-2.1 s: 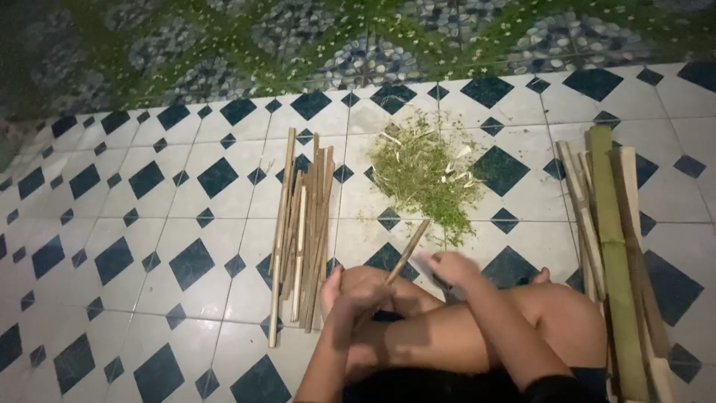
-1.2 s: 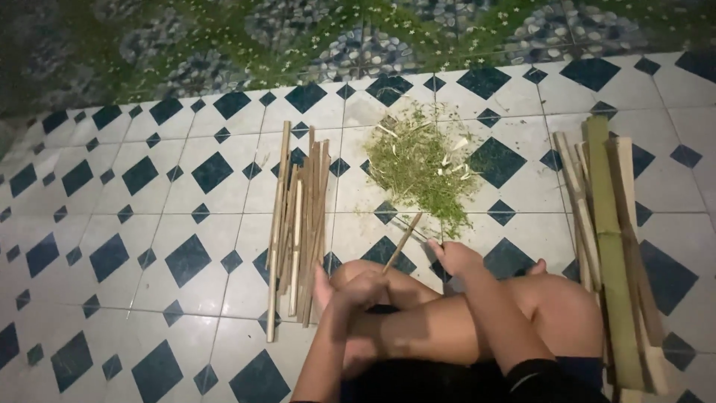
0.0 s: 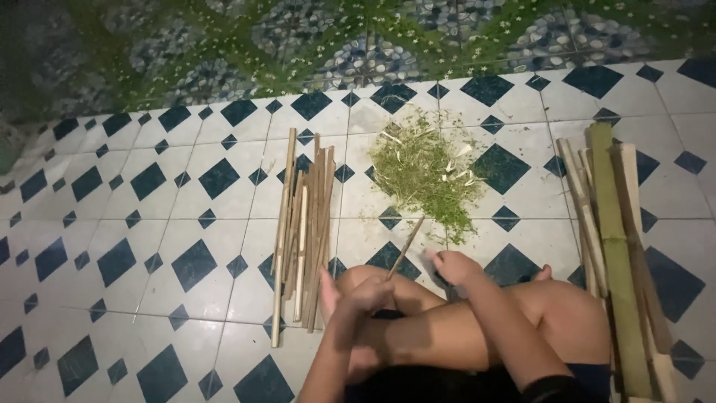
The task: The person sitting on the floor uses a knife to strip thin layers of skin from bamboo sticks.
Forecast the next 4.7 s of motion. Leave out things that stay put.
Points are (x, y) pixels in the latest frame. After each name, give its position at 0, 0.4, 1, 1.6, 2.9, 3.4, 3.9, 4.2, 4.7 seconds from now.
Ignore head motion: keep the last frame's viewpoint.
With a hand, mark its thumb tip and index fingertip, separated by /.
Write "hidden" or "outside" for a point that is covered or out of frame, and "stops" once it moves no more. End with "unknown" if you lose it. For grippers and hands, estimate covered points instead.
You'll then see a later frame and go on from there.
dark-bladed knife: (423, 255) (419, 253) (417, 254) (421, 253) (421, 257) (413, 251) (408, 257) (412, 253) (407, 256)
left hand: (327, 266)/(373, 282) (329, 261)/(383, 280) (396, 284)/(390, 296) (386, 296)/(388, 275) (398, 290)/(399, 298) (385, 292)/(333, 267) (385, 305)/(344, 280) (390, 296)/(397, 295) (389, 285)/(321, 271)
right hand: (434, 254)/(439, 263) (428, 252)/(438, 265) (425, 254)/(434, 268) (429, 252)/(440, 266) (425, 256)/(435, 269) (420, 254)/(426, 262) (417, 263)/(426, 269) stops

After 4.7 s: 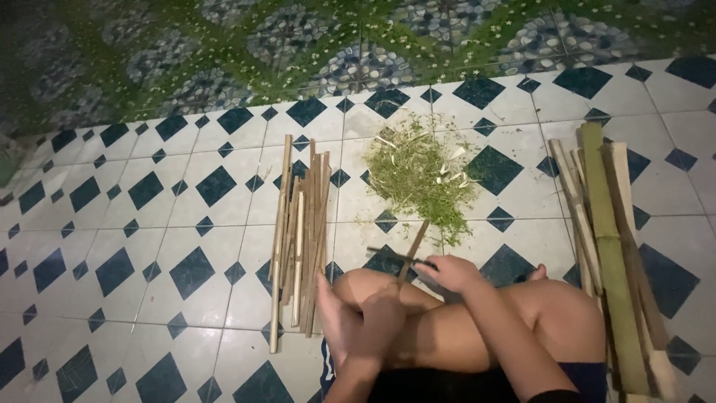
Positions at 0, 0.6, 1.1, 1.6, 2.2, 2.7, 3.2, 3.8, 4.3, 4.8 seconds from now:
dark-bladed knife: (407, 259) (422, 249) (423, 251) (425, 251) (418, 260) (426, 248) (418, 257) (426, 247) (428, 245) (421, 250)
left hand: (388, 288)/(321, 275) (379, 290)/(322, 270) (383, 291)/(319, 281) (395, 301)/(403, 304) (388, 299)/(397, 301) (392, 337)/(339, 310) (389, 334)/(372, 319) (390, 304)/(388, 298) (391, 292)/(396, 296) (388, 287)/(324, 275)
right hand: (419, 268)/(429, 272) (430, 255)/(439, 266) (431, 256)/(445, 269) (432, 256)/(445, 270) (425, 259)/(435, 271) (432, 249)/(446, 264) (425, 255)/(435, 269) (433, 250)/(451, 268) (434, 250)/(454, 269) (429, 257)/(446, 268)

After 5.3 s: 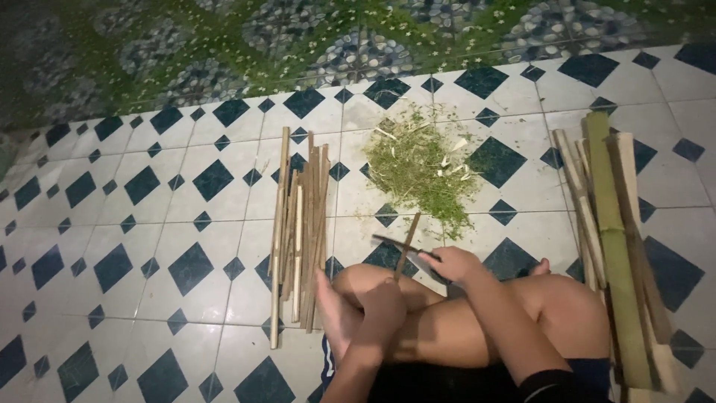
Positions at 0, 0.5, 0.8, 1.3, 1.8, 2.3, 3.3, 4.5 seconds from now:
dark-bladed knife: (412, 249) (422, 244) (421, 245) (419, 252) (418, 251) (418, 250) (413, 255) (436, 225)
thin bamboo stick: (397, 274) (396, 275) (395, 275) (395, 275) (390, 281) (384, 284) (392, 277) (403, 274)
left hand: (388, 285)/(393, 291) (389, 285)/(390, 283) (391, 287)/(399, 298) (392, 287)/(397, 301) (390, 300)/(387, 304) (384, 298)/(382, 296) (381, 296)/(369, 287) (393, 285)/(388, 310)
right hand: (424, 256)/(434, 262) (435, 265)/(443, 260) (442, 265)/(444, 263) (439, 269)/(440, 268) (433, 267)/(444, 267) (432, 266)/(441, 267) (422, 258)/(431, 264) (450, 227)/(444, 255)

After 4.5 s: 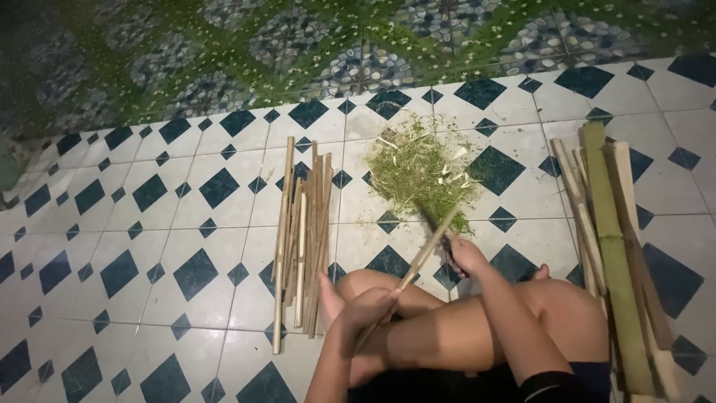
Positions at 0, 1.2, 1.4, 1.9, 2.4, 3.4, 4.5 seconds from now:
dark-bladed knife: (440, 231) (423, 254) (413, 259) (415, 253) (447, 235) (511, 224) (514, 222)
thin bamboo stick: (407, 278) (392, 282) (389, 280) (389, 275) (400, 284) (384, 257) (315, 255)
left hand: (398, 289)/(392, 314) (409, 295)/(400, 303) (350, 274)/(394, 288) (385, 292)/(333, 265) (345, 282)/(348, 285) (332, 259)/(386, 260) (312, 264)/(328, 254)
right hand: (454, 232)/(449, 260) (433, 271)/(436, 267) (425, 277)/(428, 273) (434, 268)/(434, 266) (451, 256)/(459, 256) (496, 246)/(505, 251) (500, 243)/(512, 248)

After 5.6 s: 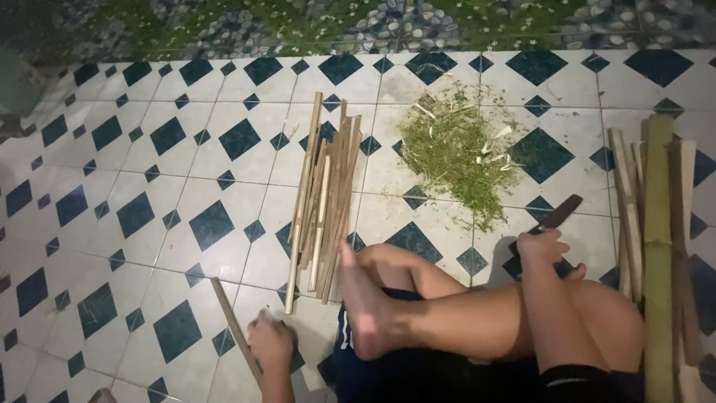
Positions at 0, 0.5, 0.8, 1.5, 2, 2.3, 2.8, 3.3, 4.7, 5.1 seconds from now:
dark-bladed knife: (555, 218) (555, 217) (549, 216) (600, 211) (544, 188) (497, 175) (504, 159) (515, 174) (477, 163) (516, 151)
pale bamboo stick: (296, 241) (297, 229) (278, 228) (347, 175) (397, 131) (388, 106) (416, 120) (514, 144) (504, 130) (565, 122)
left hand: (275, 327)/(267, 320) (297, 278)/(288, 270) (285, 269)/(291, 269) (345, 233)/(363, 240) (399, 179)/(409, 200) (388, 149)/(406, 152) (421, 160)/(422, 168) (331, 234)/(313, 218) (564, 252)/(566, 262) (710, 238)/outside
right hand: (528, 238)/(545, 233) (516, 232)/(530, 235) (517, 236)/(526, 243) (581, 224)/(561, 226) (508, 214)/(511, 210) (483, 201)/(497, 197) (480, 171)/(475, 191) (493, 177)/(489, 182) (478, 182)/(481, 199) (501, 165)/(497, 178)

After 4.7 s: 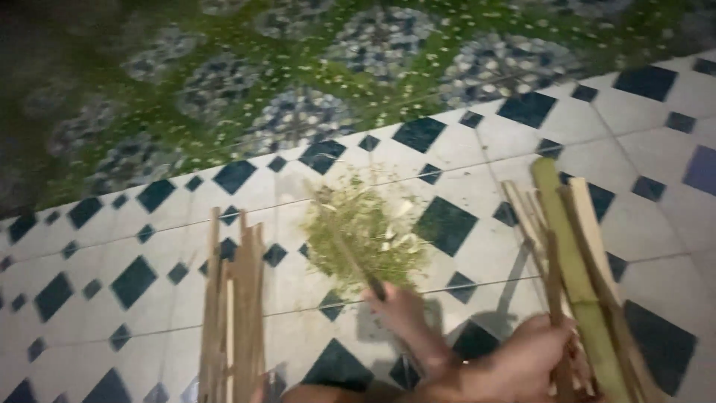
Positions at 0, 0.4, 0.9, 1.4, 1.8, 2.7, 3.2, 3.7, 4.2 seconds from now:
dark-bladed knife: (364, 272) (391, 258) (383, 243) (379, 233) (372, 247) (350, 263) (352, 256) (358, 245) (347, 263)
pale bamboo stick: (356, 260) (384, 263) (380, 247) (371, 244) (355, 230) (310, 269) (308, 271) (313, 273) (317, 273)
left hand: (474, 340)/(478, 353) (590, 300)/(596, 296) (456, 313)/(472, 302) (301, 300)/(298, 282) (313, 277)/(323, 280) (290, 281)/(293, 306) (293, 283)/(297, 304) stops
right hand: (367, 293)/(377, 307) (379, 277)/(379, 291) (380, 265)/(380, 271) (372, 261)/(367, 270) (349, 277)/(348, 284) (359, 269)/(361, 273) (363, 265)/(371, 266) stops

